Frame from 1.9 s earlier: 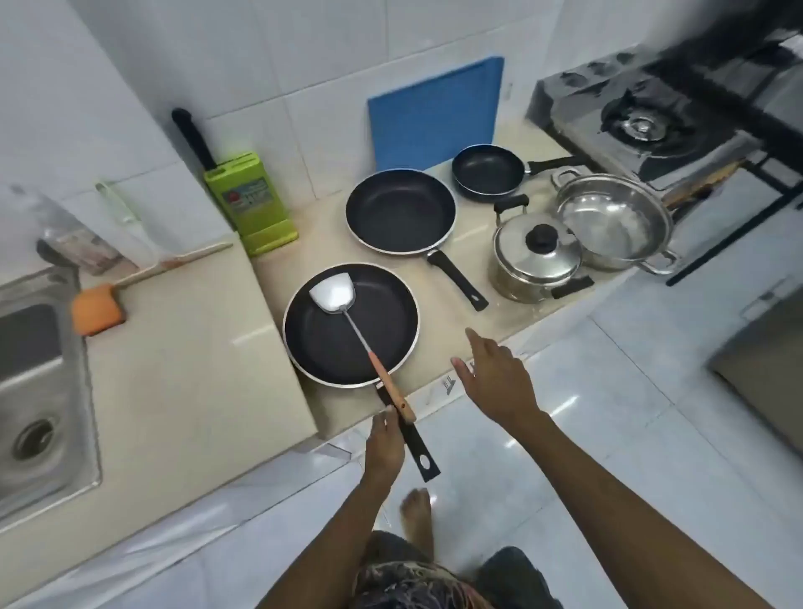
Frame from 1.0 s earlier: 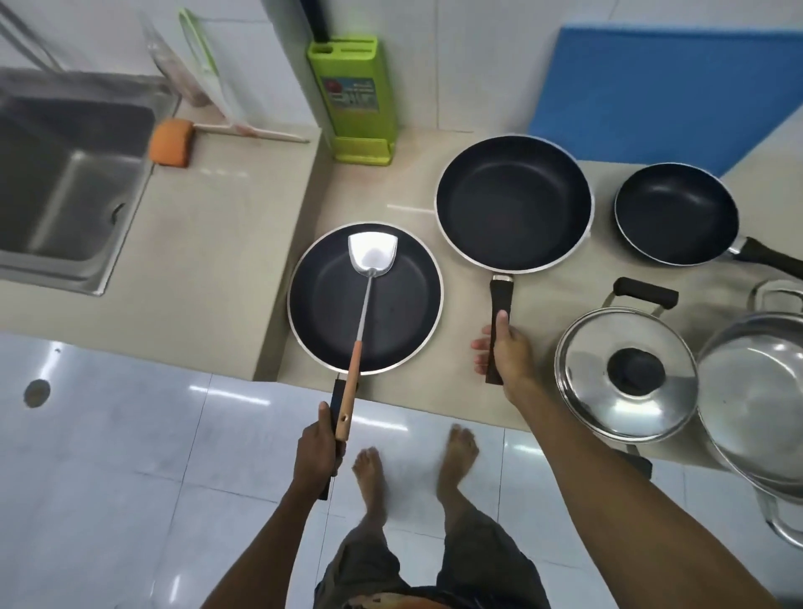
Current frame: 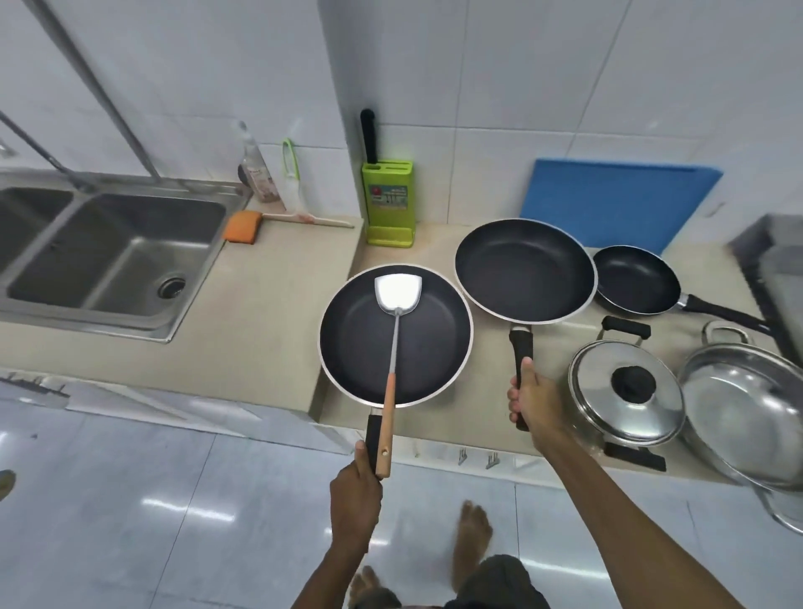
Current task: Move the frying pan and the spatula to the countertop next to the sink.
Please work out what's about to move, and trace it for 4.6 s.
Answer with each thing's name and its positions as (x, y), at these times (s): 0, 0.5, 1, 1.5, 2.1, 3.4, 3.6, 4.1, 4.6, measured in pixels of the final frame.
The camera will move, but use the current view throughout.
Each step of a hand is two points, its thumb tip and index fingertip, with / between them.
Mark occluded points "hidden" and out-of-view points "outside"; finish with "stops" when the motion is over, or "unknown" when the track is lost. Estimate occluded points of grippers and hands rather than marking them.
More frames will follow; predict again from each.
large black frying pan: (395, 335) (172, 336) outside outside outside outside outside outside outside
large black frying pan: (526, 271) (348, 256) outside outside outside outside outside outside outside
metal spatula with wooden handle: (393, 362) (187, 364) outside outside outside outside outside outside outside
left hand: (359, 449)/(375, 476) (161, 470)/(186, 486) outside outside outside outside outside outside outside
right hand: (528, 359)/(512, 385) (368, 365)/(351, 401) (16, 350)/(23, 394) outside outside outside outside outside outside

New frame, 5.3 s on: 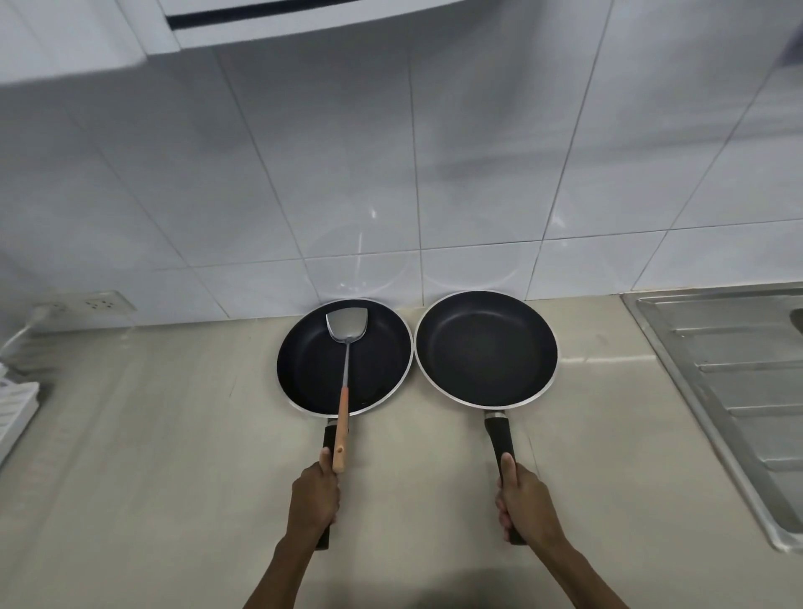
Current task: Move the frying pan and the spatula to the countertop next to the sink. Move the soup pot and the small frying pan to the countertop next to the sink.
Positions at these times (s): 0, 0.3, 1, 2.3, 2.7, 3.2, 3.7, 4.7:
metal spatula with wooden handle: (345, 382) (341, 383) (348, 416) hidden hidden hidden hidden hidden
left hand: (323, 449)/(338, 490) (323, 450)/(337, 486) (318, 495)/(334, 540) outside outside outside outside outside
right hand: (508, 454)/(499, 494) (507, 452)/(499, 495) (508, 480)/(500, 515) outside outside outside outside outside

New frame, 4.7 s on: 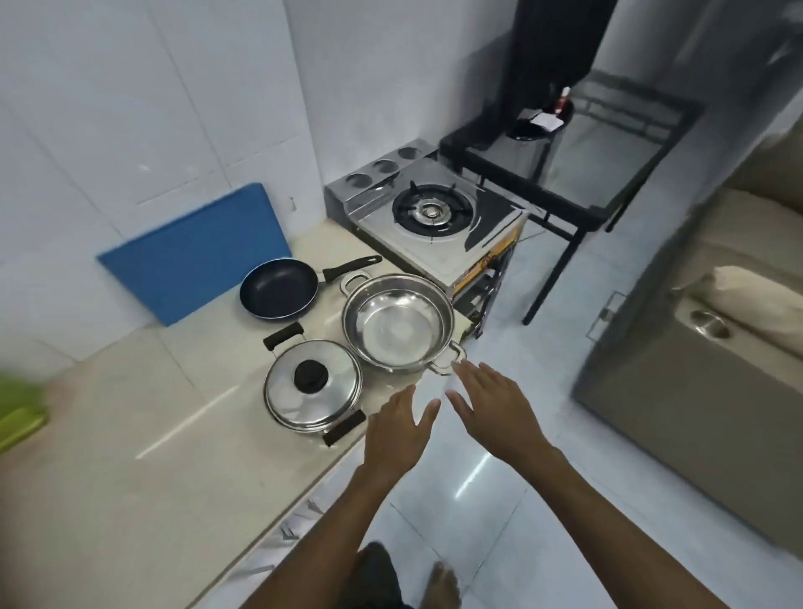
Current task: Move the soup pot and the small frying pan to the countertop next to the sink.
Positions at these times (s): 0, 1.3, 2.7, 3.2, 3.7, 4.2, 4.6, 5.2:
open stainless steel soup pot: (398, 323) (400, 306) (242, 454) outside hidden hidden hidden hidden
small black frying pan: (279, 289) (283, 281) (80, 292) outside hidden hidden hidden hidden
left hand: (436, 402)/(414, 385) (419, 348)/(430, 351) (300, 522)/(326, 508) outside unknown
right hand: (451, 393)/(457, 366) (346, 260)/(358, 271) (231, 269)/(260, 292) outside outside unknown

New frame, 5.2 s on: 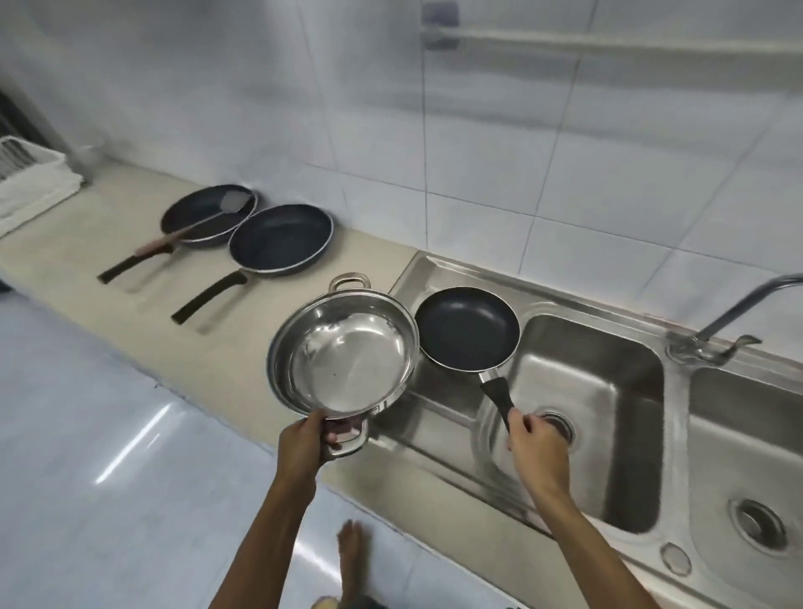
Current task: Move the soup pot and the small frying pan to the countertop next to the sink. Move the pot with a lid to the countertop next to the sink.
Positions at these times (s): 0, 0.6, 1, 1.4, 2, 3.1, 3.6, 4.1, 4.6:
open stainless steel soup pot: (344, 355) (348, 284) (352, 272) (352, 272) (350, 267) (359, 271) stops
small black frying pan: (467, 329) (456, 308) (459, 296) (460, 291) (458, 288) stops
left hand: (329, 415)/(342, 425) (309, 307)/(315, 322) (313, 292)/(319, 308) (313, 292)/(316, 302) (309, 291)/(313, 305) outside/(601, 607) outside unknown
right hand: (516, 413)/(507, 439) (434, 367)/(418, 384) (435, 352)/(419, 365) (435, 339)/(422, 357) (426, 346)/(419, 357) outside outside unknown

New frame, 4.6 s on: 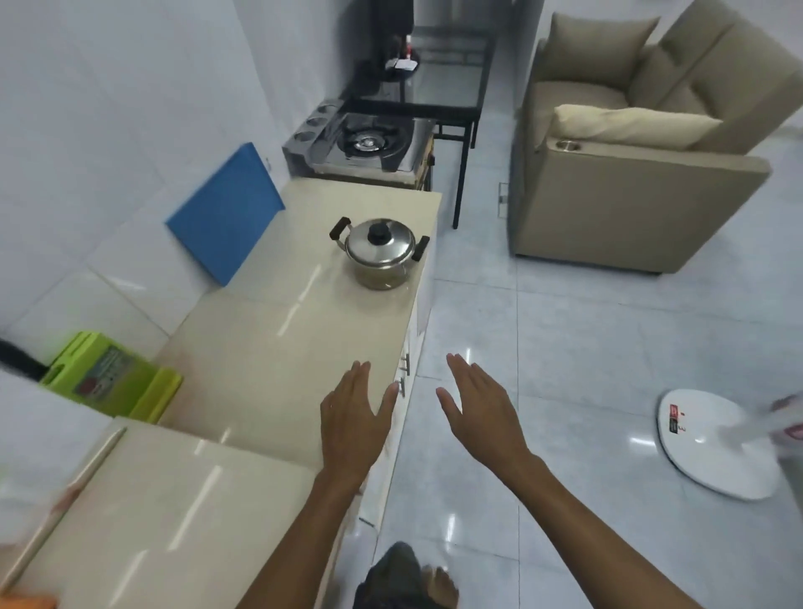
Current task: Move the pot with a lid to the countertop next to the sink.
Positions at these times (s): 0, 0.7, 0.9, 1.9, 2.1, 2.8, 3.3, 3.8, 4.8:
steel pot with lid and black handles: (380, 251) (380, 251) (380, 253) (380, 279) (367, 292) outside outside hidden hidden
left hand: (391, 385)/(364, 363) (356, 218)/(345, 212) (351, 211)/(349, 213) (356, 282)/(346, 283) (353, 304)/(340, 304) outside unknown
right hand: (442, 390)/(453, 358) (422, 229)/(434, 225) (423, 229)/(432, 232) (409, 213)/(401, 213) (387, 213)/(378, 213) (310, 553)/(281, 565) outside unknown

